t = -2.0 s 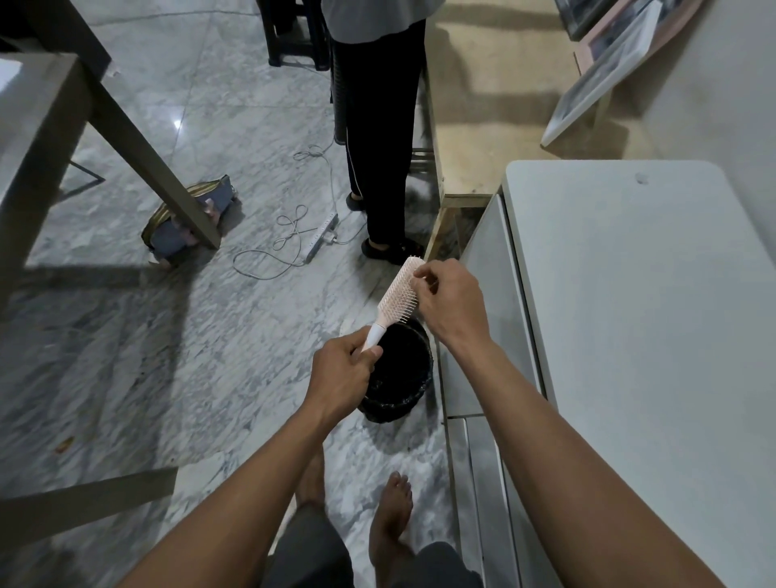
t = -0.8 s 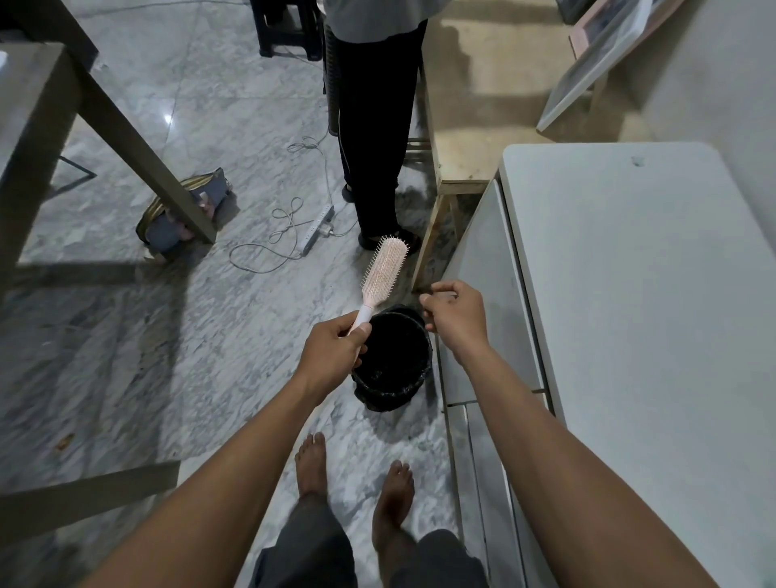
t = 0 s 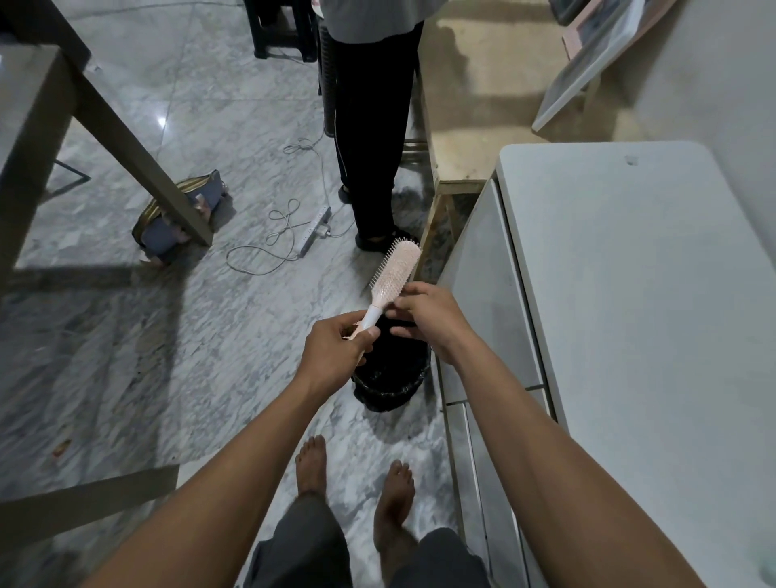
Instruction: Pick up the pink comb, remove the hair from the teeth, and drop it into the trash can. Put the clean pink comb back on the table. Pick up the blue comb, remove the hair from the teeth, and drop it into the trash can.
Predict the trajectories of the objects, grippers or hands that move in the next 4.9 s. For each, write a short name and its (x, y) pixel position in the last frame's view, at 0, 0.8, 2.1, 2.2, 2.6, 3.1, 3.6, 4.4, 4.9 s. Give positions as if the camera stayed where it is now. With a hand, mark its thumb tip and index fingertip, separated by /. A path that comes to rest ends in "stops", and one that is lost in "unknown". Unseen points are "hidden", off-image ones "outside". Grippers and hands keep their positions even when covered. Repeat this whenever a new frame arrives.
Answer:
pink hairbrush: (381, 299) (626, 338) outside outside (762, 457) stops
light blue hairbrush: hidden outside outside outside outside outside (670, 382) (406, 312) (380, 318)
clump of brown hair: hidden outside outside outside outside outside (749, 369) (424, 288) (394, 290)
left hand: (373, 327)/(373, 312) (591, 385)/(603, 359) outside outside outside outside (668, 456)/(643, 447) (394, 350)/(398, 335) (369, 348)/(371, 336)
right hand: (395, 304)/(388, 295) (639, 358)/(669, 359) outside outside outside outside (698, 415)/(731, 415) (454, 274)/(452, 257) (422, 269)/(417, 268)

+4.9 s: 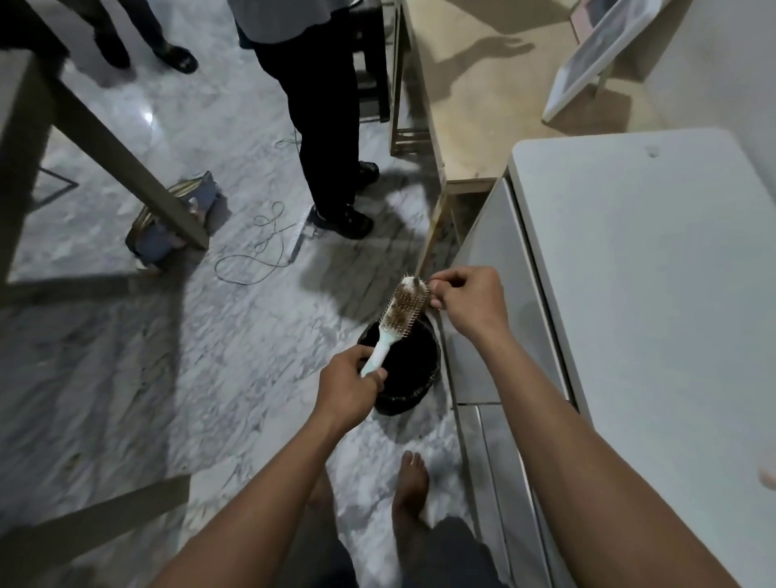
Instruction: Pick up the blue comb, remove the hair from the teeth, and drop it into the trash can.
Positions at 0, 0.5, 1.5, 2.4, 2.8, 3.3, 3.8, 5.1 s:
light blue hairbrush: (390, 332) (392, 313) (351, 289) (374, 319) (380, 320) (388, 326) (364, 317) (354, 301)
clump of brown hair: (405, 304) (401, 288) (353, 262) (383, 293) (390, 298) (399, 310) (371, 295) (360, 277)
left hand: (383, 369)/(385, 356) (385, 348)/(386, 332) (355, 326)/(347, 308) (370, 354)/(368, 334) (376, 355)/(374, 331) (381, 359)/(381, 337) (361, 353)/(356, 333) (355, 337)/(349, 319)
right hand: (435, 283)/(430, 282) (421, 266)/(423, 274) (452, 350)/(448, 353) (424, 295)/(415, 287) (400, 279)/(399, 279) (401, 274)/(404, 283) (432, 271)/(429, 274) (417, 319)/(424, 330)

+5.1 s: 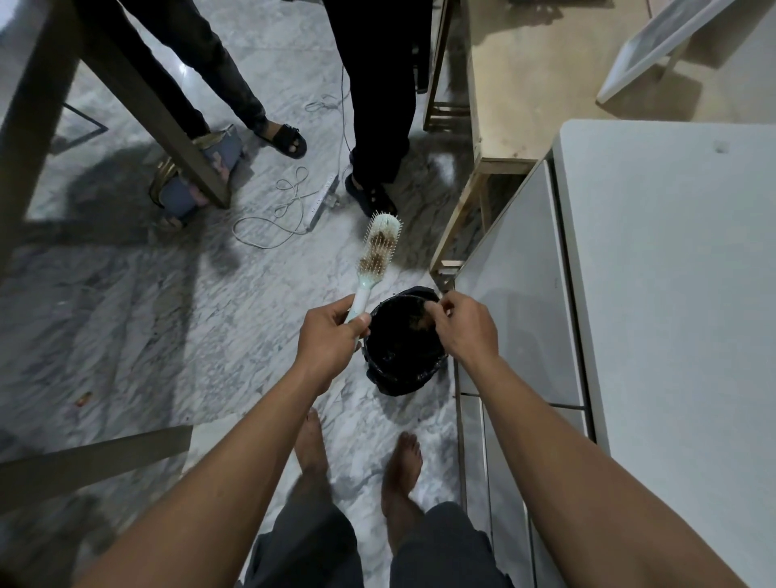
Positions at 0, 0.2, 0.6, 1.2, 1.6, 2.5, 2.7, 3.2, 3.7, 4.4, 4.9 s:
light blue hairbrush: (369, 275) (373, 281) (384, 299) (386, 304) (388, 306) (401, 320) (398, 316) (367, 305) (377, 309) (372, 292) (343, 273)
clump of brown hair: (377, 251) (381, 258) (395, 275) (397, 279) (399, 286) (414, 299) (409, 299) (370, 288) (382, 291) (378, 274) (344, 253)
left hand: (365, 313)/(360, 293) (366, 319)/(363, 299) (377, 335)/(379, 311) (378, 343)/(382, 320) (381, 343)/(384, 319) (392, 358)/(391, 335) (390, 355)/(383, 334) (366, 344)/(357, 325) (373, 345)/(367, 324) (367, 328)/(361, 307) (342, 311)/(336, 293)
right hand: (432, 303)/(437, 315) (448, 314)/(432, 300) (418, 261)/(430, 237) (424, 262)/(420, 270) (411, 270)/(411, 263) (447, 285)/(441, 287) (459, 281)/(450, 283) (463, 344)/(463, 343) (447, 320)/(440, 324) (399, 288)/(392, 293) (419, 331)/(413, 332)

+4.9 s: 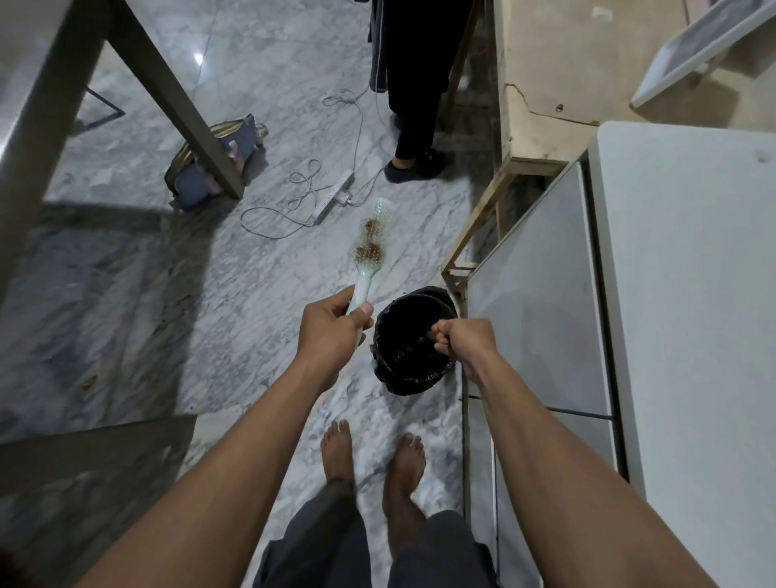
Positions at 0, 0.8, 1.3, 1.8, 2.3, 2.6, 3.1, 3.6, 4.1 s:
light blue hairbrush: (367, 267) (394, 304) (403, 302) (394, 295) (389, 288) (391, 288) (374, 281) (380, 275) (388, 274)
clump of brown hair: (370, 246) (403, 285) (414, 290) (400, 284) (394, 277) (395, 275) (389, 270) (436, 310) hidden
left hand: (366, 305)/(358, 287) (387, 338)/(384, 316) (388, 335)/(391, 307) (385, 330)/(386, 308) (385, 326)/(378, 302) (388, 326)/(380, 303) (375, 318)/(368, 300) (380, 312)/(372, 293) (388, 310)/(381, 292)
right hand: (439, 330)/(433, 331) (430, 273)/(426, 264) (430, 260)/(426, 277) (455, 253)/(442, 261) (435, 274)/(432, 267) (409, 273)/(408, 276) (453, 283)/(451, 296) (451, 312)/(442, 317) (417, 288)/(419, 306)

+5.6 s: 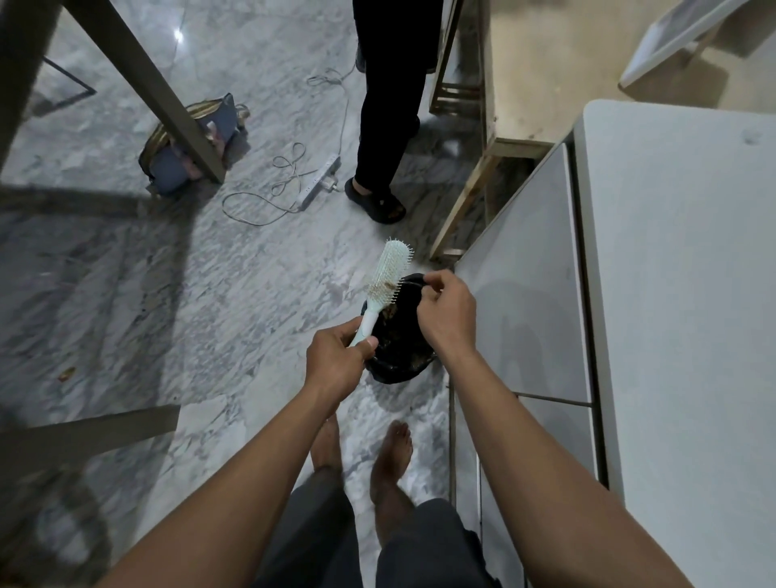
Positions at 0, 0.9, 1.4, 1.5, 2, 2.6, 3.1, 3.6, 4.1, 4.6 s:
light blue hairbrush: (377, 301) (387, 297) (387, 297) (382, 293) (376, 279) (365, 287) (362, 286) (385, 285) (367, 266) (359, 279)
left hand: (372, 338)/(366, 316) (381, 334)/(379, 311) (383, 334)/(380, 312) (378, 330)/(375, 306) (376, 317)/(372, 291) (363, 322)/(358, 299) (361, 324)/(353, 303) (379, 320)/(375, 302) (364, 305)/(365, 293) (356, 312)/(356, 298)
right hand: (433, 288)/(423, 280) (386, 274)/(390, 261) (414, 281)/(407, 285) (426, 281)/(418, 287) (386, 286)/(390, 284) (426, 251)/(432, 243) (432, 295)/(434, 298) (433, 292)/(426, 275) (411, 269)/(419, 278) (415, 300)/(411, 279)

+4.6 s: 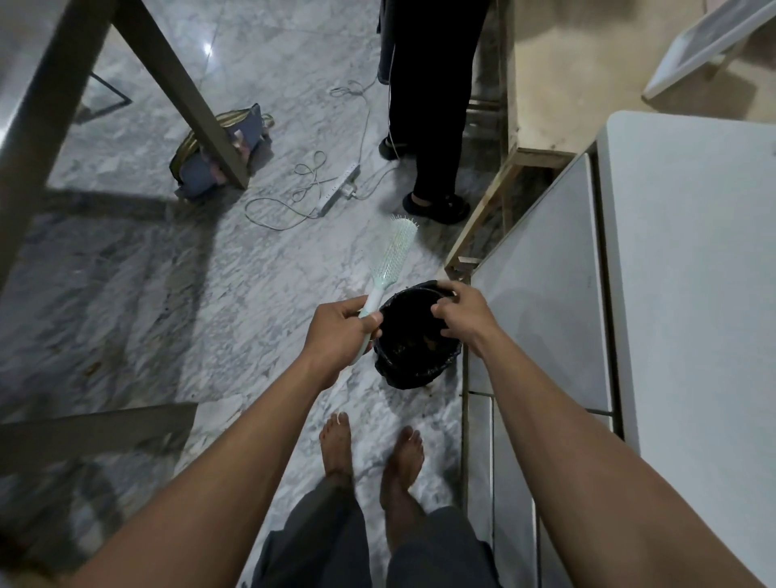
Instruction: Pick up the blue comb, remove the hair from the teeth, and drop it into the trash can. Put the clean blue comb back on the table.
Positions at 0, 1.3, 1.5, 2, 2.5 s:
light blue hairbrush: (382, 282) (722, 417) outside outside outside
left hand: (378, 314)/(378, 301) (652, 440)/(650, 426) outside outside outside
right hand: (435, 305)/(430, 285) (689, 429)/(701, 415) outside outside outside

